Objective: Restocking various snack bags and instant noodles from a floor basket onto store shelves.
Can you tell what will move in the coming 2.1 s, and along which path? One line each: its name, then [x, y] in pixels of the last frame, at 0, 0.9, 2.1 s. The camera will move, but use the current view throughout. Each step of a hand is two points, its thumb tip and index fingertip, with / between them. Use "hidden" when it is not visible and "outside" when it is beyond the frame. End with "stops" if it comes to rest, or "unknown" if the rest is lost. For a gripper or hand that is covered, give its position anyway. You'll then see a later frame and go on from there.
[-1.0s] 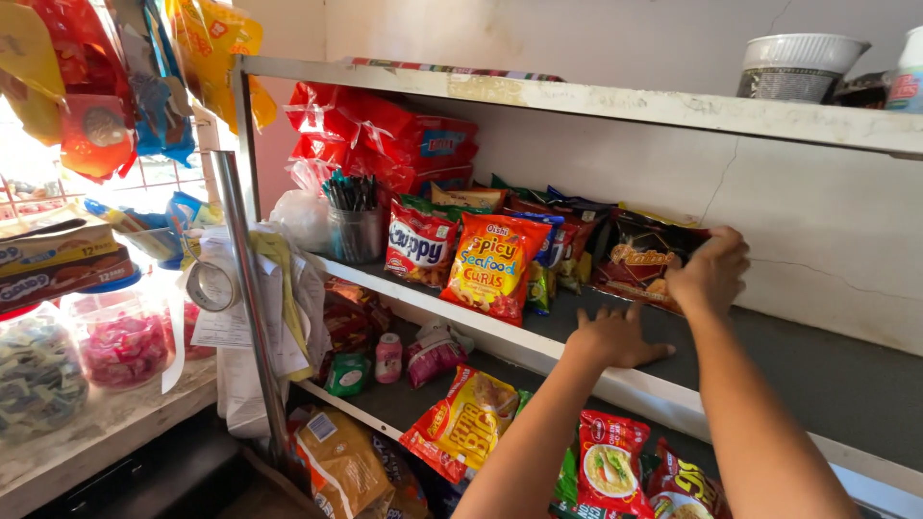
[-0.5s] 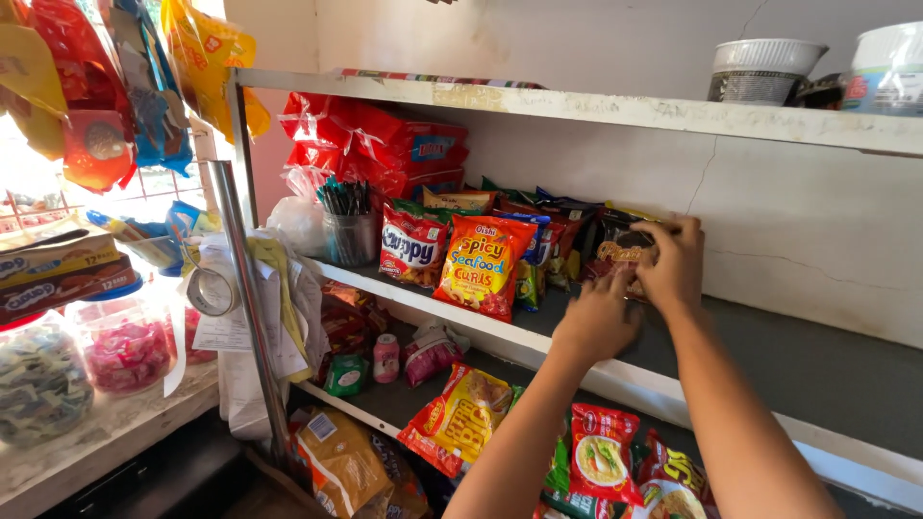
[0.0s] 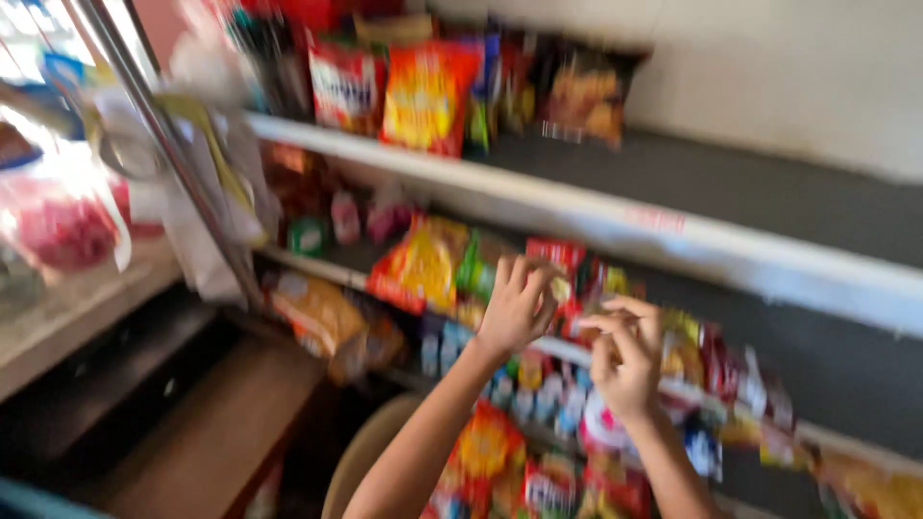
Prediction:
green Piattos chip bag: hidden [582, 517] [762, 134]
left hand: [552, 295]/[562, 272] outside [576, 183]/[565, 161]
right hand: [609, 330]/[588, 322] outside/[629, 500] [775, 185]/[873, 124]

